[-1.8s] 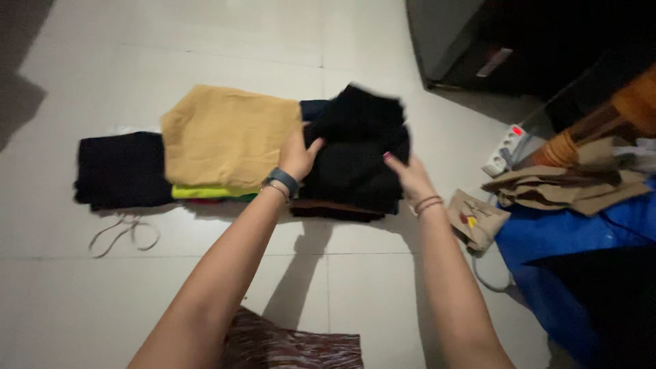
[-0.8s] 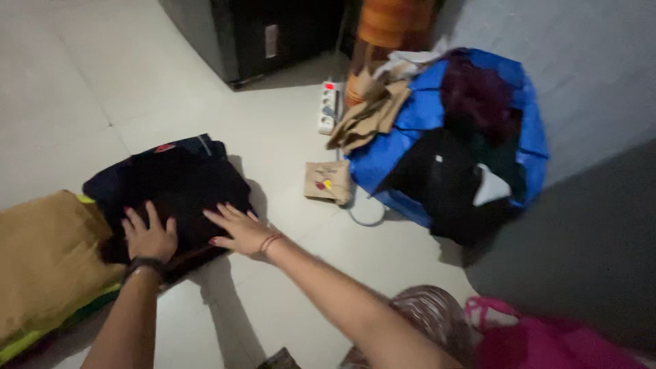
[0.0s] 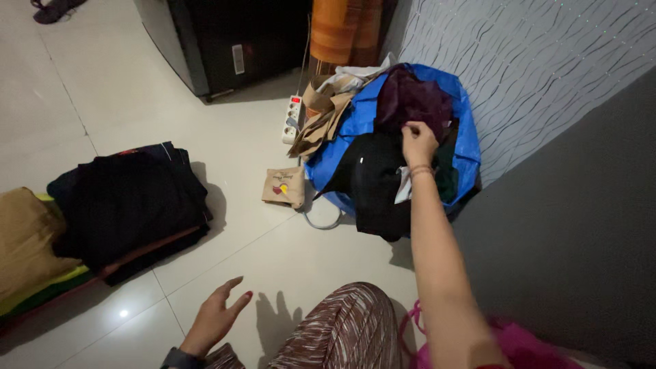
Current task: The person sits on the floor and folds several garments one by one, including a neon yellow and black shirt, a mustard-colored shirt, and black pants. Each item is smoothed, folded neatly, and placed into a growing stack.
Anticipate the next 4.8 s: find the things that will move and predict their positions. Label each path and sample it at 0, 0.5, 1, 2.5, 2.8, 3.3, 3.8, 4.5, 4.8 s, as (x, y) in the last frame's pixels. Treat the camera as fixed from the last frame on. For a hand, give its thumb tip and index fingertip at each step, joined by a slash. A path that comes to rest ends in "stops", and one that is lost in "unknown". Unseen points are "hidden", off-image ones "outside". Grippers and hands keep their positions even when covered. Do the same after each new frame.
black pants with white pockets: (377, 184) (372, 191) (316, 238) outside outside (240, 346) outside outside outside
left hand: (249, 293)/(239, 279) (235, 306)/(230, 290) (249, 314)/(238, 274) (248, 368)/(243, 350) outside outside outside outside outside
right hand: (401, 126)/(407, 124) (390, 183)/(394, 182) (311, 241)/(313, 233) outside outside outside outside outside outside

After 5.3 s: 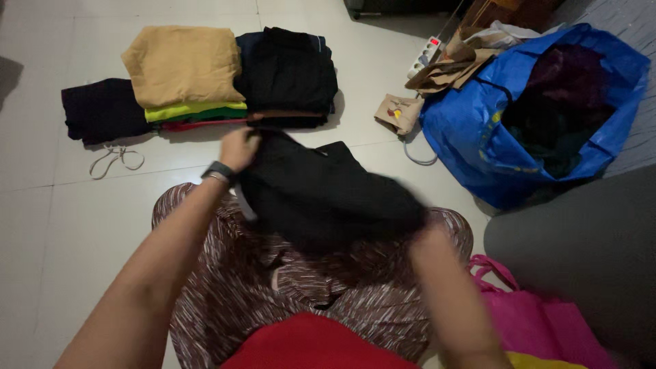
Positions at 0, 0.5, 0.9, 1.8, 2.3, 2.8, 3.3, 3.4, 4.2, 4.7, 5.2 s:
black pants with white pockets: (323, 195) (343, 204) (318, 200) (331, 198) (366, 191) (359, 206) (369, 193) (368, 197) (366, 211) (377, 207) (378, 200)
left hand: (257, 136)/(252, 128) (223, 122)/(239, 125) (230, 156)/(252, 146) (315, 103)/(319, 111) (358, 218)/(383, 191) (386, 283)/(439, 282) (369, 139)/(349, 125) (363, 143)/(352, 139) (345, 158)/(332, 150) (363, 307)/(341, 316) (337, 223)/(342, 185)
right hand: (522, 158)/(519, 162) (521, 201)/(542, 204) (323, 164)/(333, 156) (319, 146)/(321, 137) (326, 148)/(328, 135) (318, 202)/(325, 172) (325, 205)/(331, 172) (326, 204)/(332, 172) (314, 218)/(319, 187) (324, 221)/(331, 189) (342, 206)/(352, 175)

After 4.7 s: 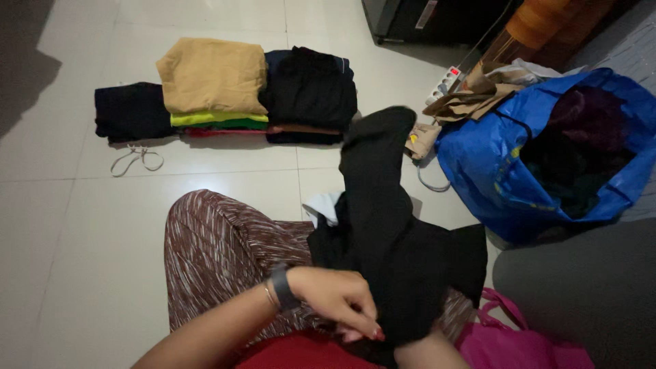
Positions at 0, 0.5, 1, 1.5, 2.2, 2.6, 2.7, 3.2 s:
black pants with white pockets: (395, 236) (394, 228) (366, 228) (421, 248) (376, 223) (397, 230) (393, 219) (347, 185)
left hand: (372, 336)/(349, 343) (350, 247)/(358, 210) (292, 184)/(298, 184) (284, 176)/(295, 180) (332, 263)/(325, 253) (346, 209)/(355, 190) (342, 207)/(343, 194) (224, 149)/(216, 136)
right hand: (343, 246)/(353, 215) (360, 231)/(372, 202) (543, 185)/(566, 172) (620, 242)/outside (358, 148)/(350, 154) (401, 158)/(382, 146) (438, 129)/(409, 109) (438, 122)/(433, 108)

